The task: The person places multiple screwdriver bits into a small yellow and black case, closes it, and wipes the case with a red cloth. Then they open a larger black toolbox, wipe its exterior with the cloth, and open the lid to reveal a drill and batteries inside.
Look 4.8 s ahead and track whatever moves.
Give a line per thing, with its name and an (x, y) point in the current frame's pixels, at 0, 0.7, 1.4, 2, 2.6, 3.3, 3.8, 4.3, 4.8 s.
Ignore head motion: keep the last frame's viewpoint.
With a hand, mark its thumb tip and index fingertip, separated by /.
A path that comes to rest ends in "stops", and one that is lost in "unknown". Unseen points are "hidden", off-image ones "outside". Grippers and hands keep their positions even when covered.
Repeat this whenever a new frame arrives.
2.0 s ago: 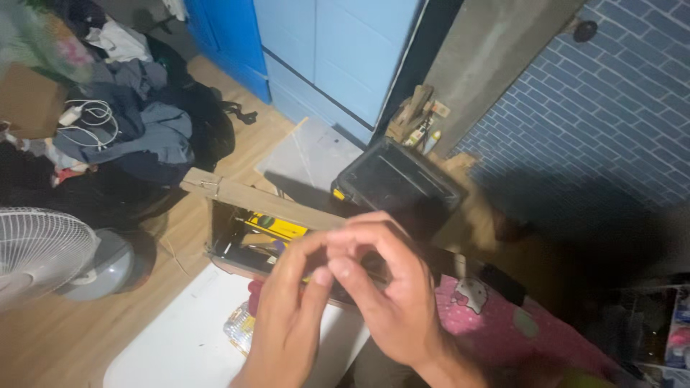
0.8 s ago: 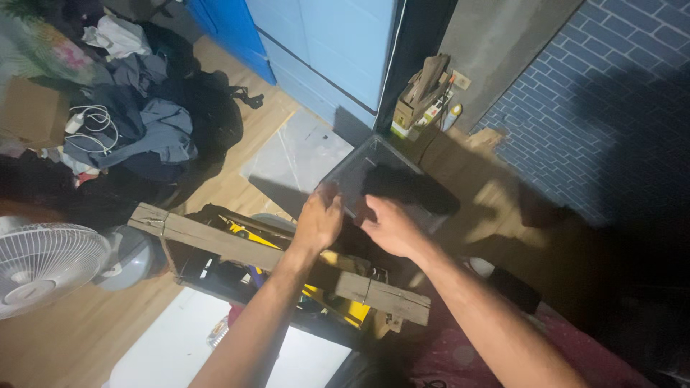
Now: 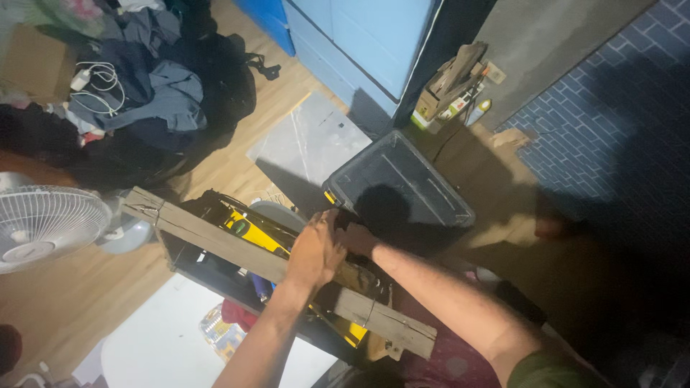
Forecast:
black plastic tool case with yellow latches: (399, 192) (399, 192) (399, 192) (394, 187) (400, 188) (409, 194) (410, 190) (420, 192) (416, 189)
left hand: (342, 242)/(334, 211) (344, 256)/(340, 229) (332, 284)/(336, 251) (337, 273)/(335, 251) (349, 209)/(332, 200) (352, 168)/(354, 178) (351, 169)/(350, 180) (363, 166)/(360, 182) (369, 161)/(359, 167)
right hand: (328, 232)/(337, 235) (325, 241)/(332, 237) (331, 237)/(338, 227) (334, 231)/(339, 222) (344, 223)/(347, 209) (344, 231)/(354, 217) (460, 215)/(485, 211) (475, 195)/(467, 195) (483, 204)/(484, 207)

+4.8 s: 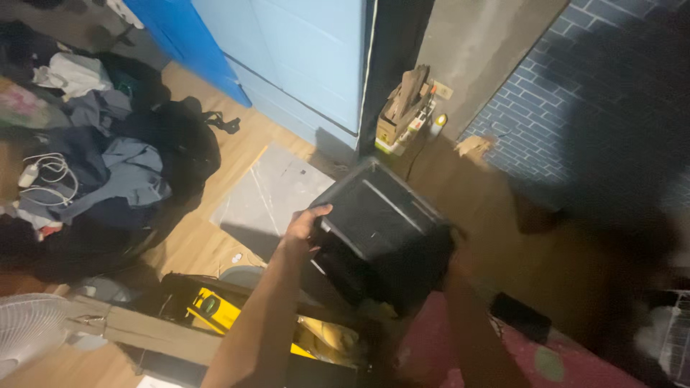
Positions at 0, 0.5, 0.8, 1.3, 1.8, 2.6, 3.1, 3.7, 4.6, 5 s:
black plastic tool case with yellow latches: (381, 230) (400, 224) (387, 233) (245, 353) outside outside outside outside outside outside
left hand: (331, 208)/(325, 214) (323, 197)/(299, 197) (260, 221)/(252, 217) outside outside outside outside outside outside outside
right hand: (454, 229)/(457, 230) (491, 227)/(495, 217) (502, 237)/(507, 222) (342, 334)/(338, 297) outside outside outside outside outside/(191, 372) outside

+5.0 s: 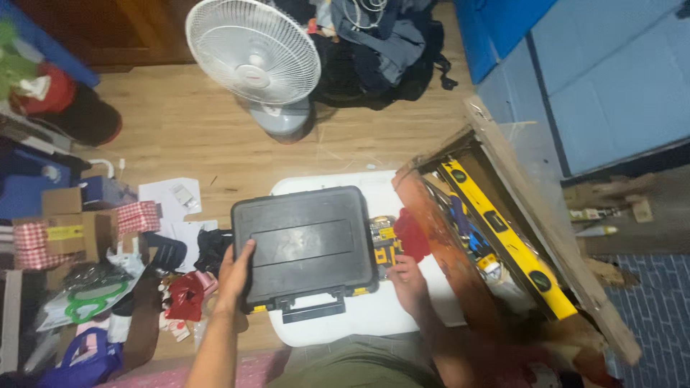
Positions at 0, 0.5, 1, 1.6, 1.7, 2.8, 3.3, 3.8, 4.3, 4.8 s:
black plastic tool case with yellow latches: (304, 246) (303, 243) (304, 244) (304, 241) (302, 241) (306, 246) (304, 276) (306, 287) (298, 262) (296, 255)
red cloth: (411, 234) (408, 230) (410, 232) (404, 241) (404, 241) (404, 241) (385, 259) (408, 257) (399, 250) (395, 244)
left hand: (252, 240)/(244, 237) (249, 238)/(242, 240) (250, 241)/(239, 237) (246, 247)/(234, 243) (244, 251)/(232, 247) (252, 276)/(235, 267) (266, 290)/(233, 274) (262, 300)/(224, 274) (253, 269)/(220, 243) (253, 263)/(221, 238)
right hand: (388, 271)/(395, 259) (399, 254)/(414, 235) (417, 247)/(422, 240) (372, 263)/(382, 246) (363, 266)/(373, 245) (369, 266)/(374, 242) (374, 266)/(377, 252) (391, 268)/(394, 254) (389, 270)/(396, 243) (389, 265)/(392, 249)

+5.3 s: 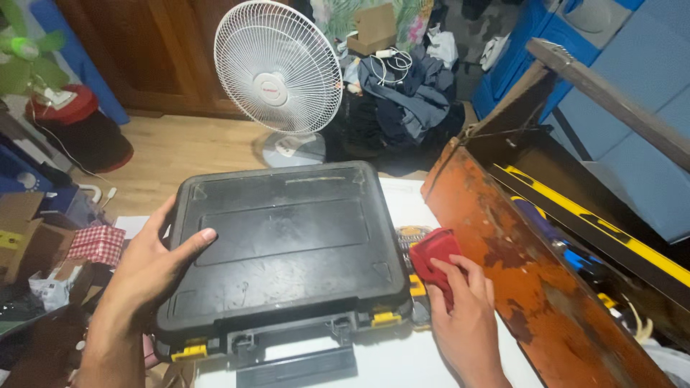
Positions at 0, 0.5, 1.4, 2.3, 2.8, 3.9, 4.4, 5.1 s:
black plastic tool case with yellow latches: (285, 246) (286, 241) (287, 249) (301, 247) (305, 246) (288, 251) stops
red cloth: (437, 259) (438, 259) (435, 264) (341, 277) (279, 302) (373, 288) (448, 276) (424, 285)
left hand: (212, 237)/(178, 199) (215, 232)/(183, 195) (215, 235)/(183, 195) (196, 273)/(174, 239) (202, 272)/(180, 239) (231, 359)/(190, 306) (228, 363)/(193, 348) (223, 368)/(202, 347)
right hand: (431, 289)/(435, 262) (433, 289)/(438, 262) (431, 293)/(437, 275) (341, 354)/(306, 309) (254, 377)/(234, 342) (386, 293)/(388, 264) (459, 259)/(469, 252) (398, 335)/(401, 307)

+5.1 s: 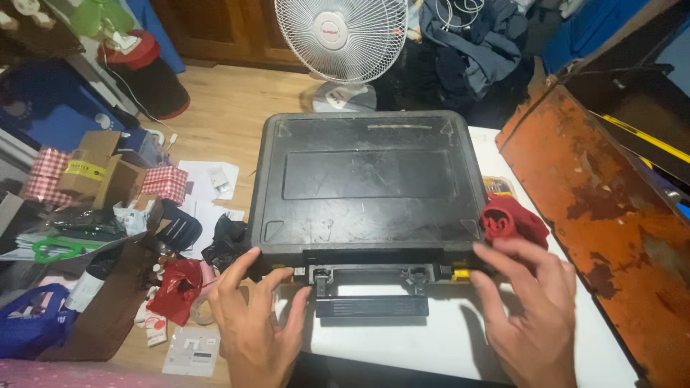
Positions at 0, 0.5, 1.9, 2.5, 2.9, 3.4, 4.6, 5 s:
left hand: (304, 294)/(287, 273) (299, 294)/(285, 270) (296, 306)/(281, 302) (391, 346)/(385, 303) (390, 329)/(388, 292) (393, 331)/(389, 297) (382, 324)/(390, 283) (363, 326)/(385, 286)
right hand: (481, 276)/(487, 248) (475, 280)/(489, 255) (450, 291)/(461, 275) (448, 294)/(458, 273) (444, 291)/(458, 272) (446, 293)/(459, 276) (456, 307)/(463, 290) (508, 243)/(543, 195)

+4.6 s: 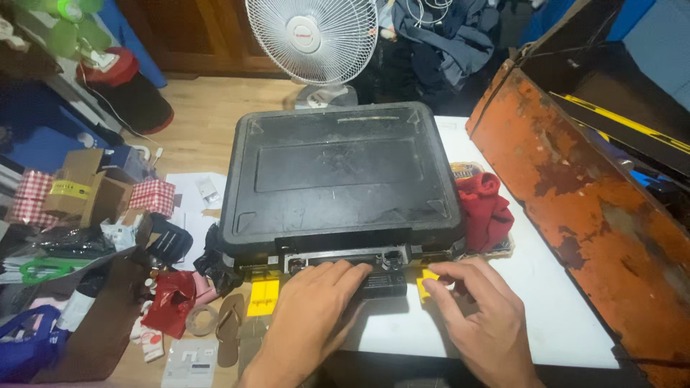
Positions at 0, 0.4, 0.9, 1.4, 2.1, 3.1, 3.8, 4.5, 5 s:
black plastic tool case with yellow latches: (340, 179) (340, 179) (344, 170) (343, 168) (334, 149) (325, 146) (313, 140) (319, 171) (319, 171)
red cloth: (484, 211) (484, 211) (496, 199) (504, 204) (467, 154) (446, 74) (383, 103) (346, 203) (357, 188)
left hand: (360, 307)/(366, 267) (343, 311)/(361, 270) (361, 293)/(364, 252) (359, 286)/(364, 245) (346, 250)/(368, 212) (343, 235)/(359, 197) (342, 209)/(352, 168) (324, 193)/(321, 181) (318, 303)/(333, 271)
right hand: (432, 286)/(438, 269) (479, 221)/(509, 171) (501, 211)/(520, 181) (503, 216)/(524, 186) (416, 201)/(413, 184) (428, 86)/(444, 36) (392, 139)/(385, 140) (344, 207)/(341, 196) (376, 216)/(350, 181)

